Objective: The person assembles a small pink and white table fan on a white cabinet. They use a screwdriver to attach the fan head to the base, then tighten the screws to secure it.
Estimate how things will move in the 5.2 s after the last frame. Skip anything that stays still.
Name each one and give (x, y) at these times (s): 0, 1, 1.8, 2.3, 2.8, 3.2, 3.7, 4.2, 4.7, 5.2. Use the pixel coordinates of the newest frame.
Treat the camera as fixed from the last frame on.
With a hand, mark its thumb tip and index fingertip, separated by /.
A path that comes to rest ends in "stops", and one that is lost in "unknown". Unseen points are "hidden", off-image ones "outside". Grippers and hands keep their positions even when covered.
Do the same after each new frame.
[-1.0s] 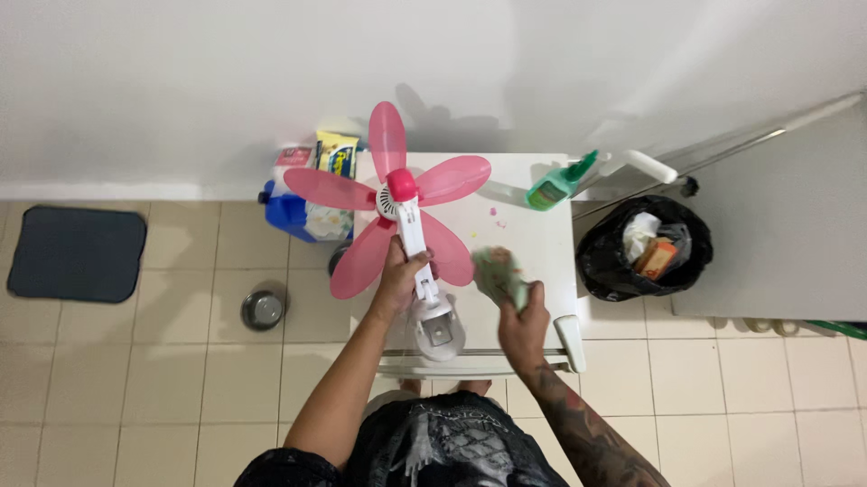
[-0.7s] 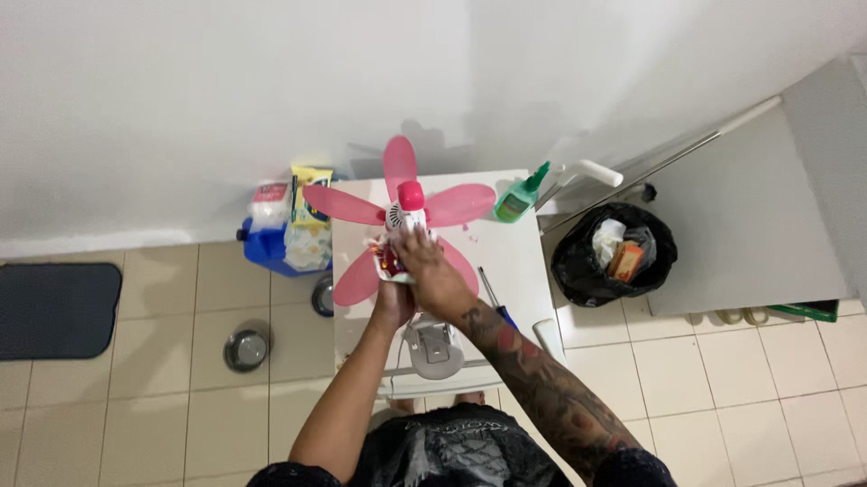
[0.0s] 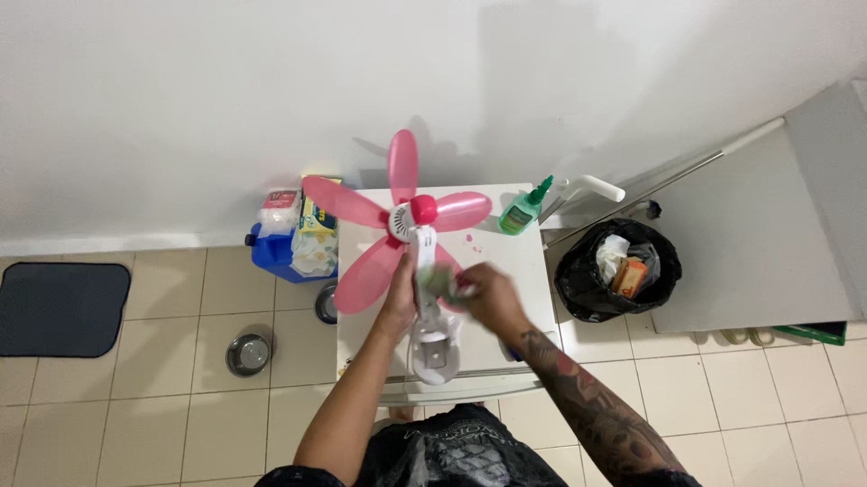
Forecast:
pink and white fan: (412, 241) (422, 254) (431, 264) (407, 247) (408, 238) (410, 237) (434, 238) (441, 240) (473, 355) (473, 355)
green patterned cloth: (442, 284) (479, 311) (486, 297) stops
left hand: (406, 251)/(433, 258) (416, 256)/(408, 254) (401, 266)/(415, 268) (396, 264)/(414, 255) (388, 267)/(408, 260) (366, 266)/(397, 269) (388, 273)/(394, 267) (407, 288)/(413, 290) (400, 299)/(402, 301) (385, 281)/(386, 277)
right hand: (459, 298)/(458, 279) (484, 299)/(490, 274) (438, 307)/(441, 300) (417, 325)/(415, 315) (426, 320)/(431, 315) (425, 314)/(429, 314) (430, 312)/(430, 317) (437, 309)/(437, 311) (467, 308)/(470, 304) (501, 301)/(503, 297)

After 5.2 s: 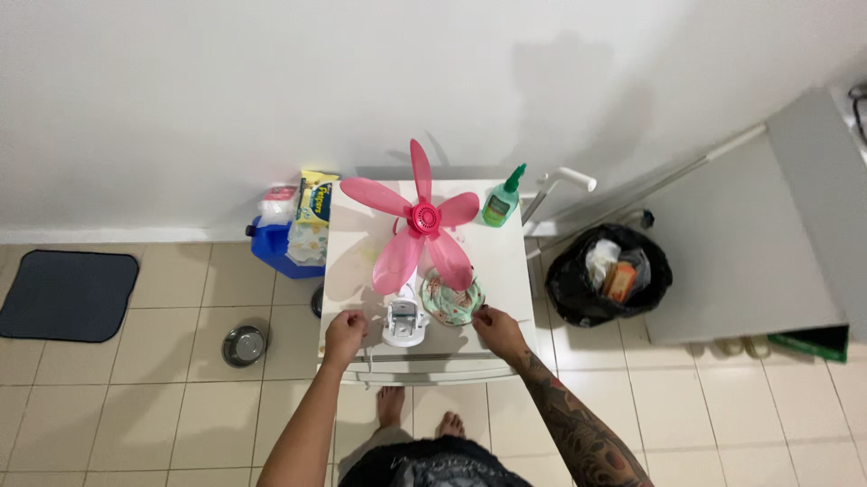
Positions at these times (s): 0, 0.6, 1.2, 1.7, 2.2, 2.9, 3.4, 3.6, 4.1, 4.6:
left hand: (362, 318)/(363, 315) (382, 279)/(353, 254) unknown
right hand: (474, 320)/(476, 316) (460, 293)/(475, 258) (459, 262)/(486, 205) (457, 250)/(483, 195) (455, 247)/(480, 192) (456, 247)/(480, 192) (456, 244)/(479, 189) (456, 241)/(479, 187) (455, 238)/(477, 184) (457, 231)/(478, 180)

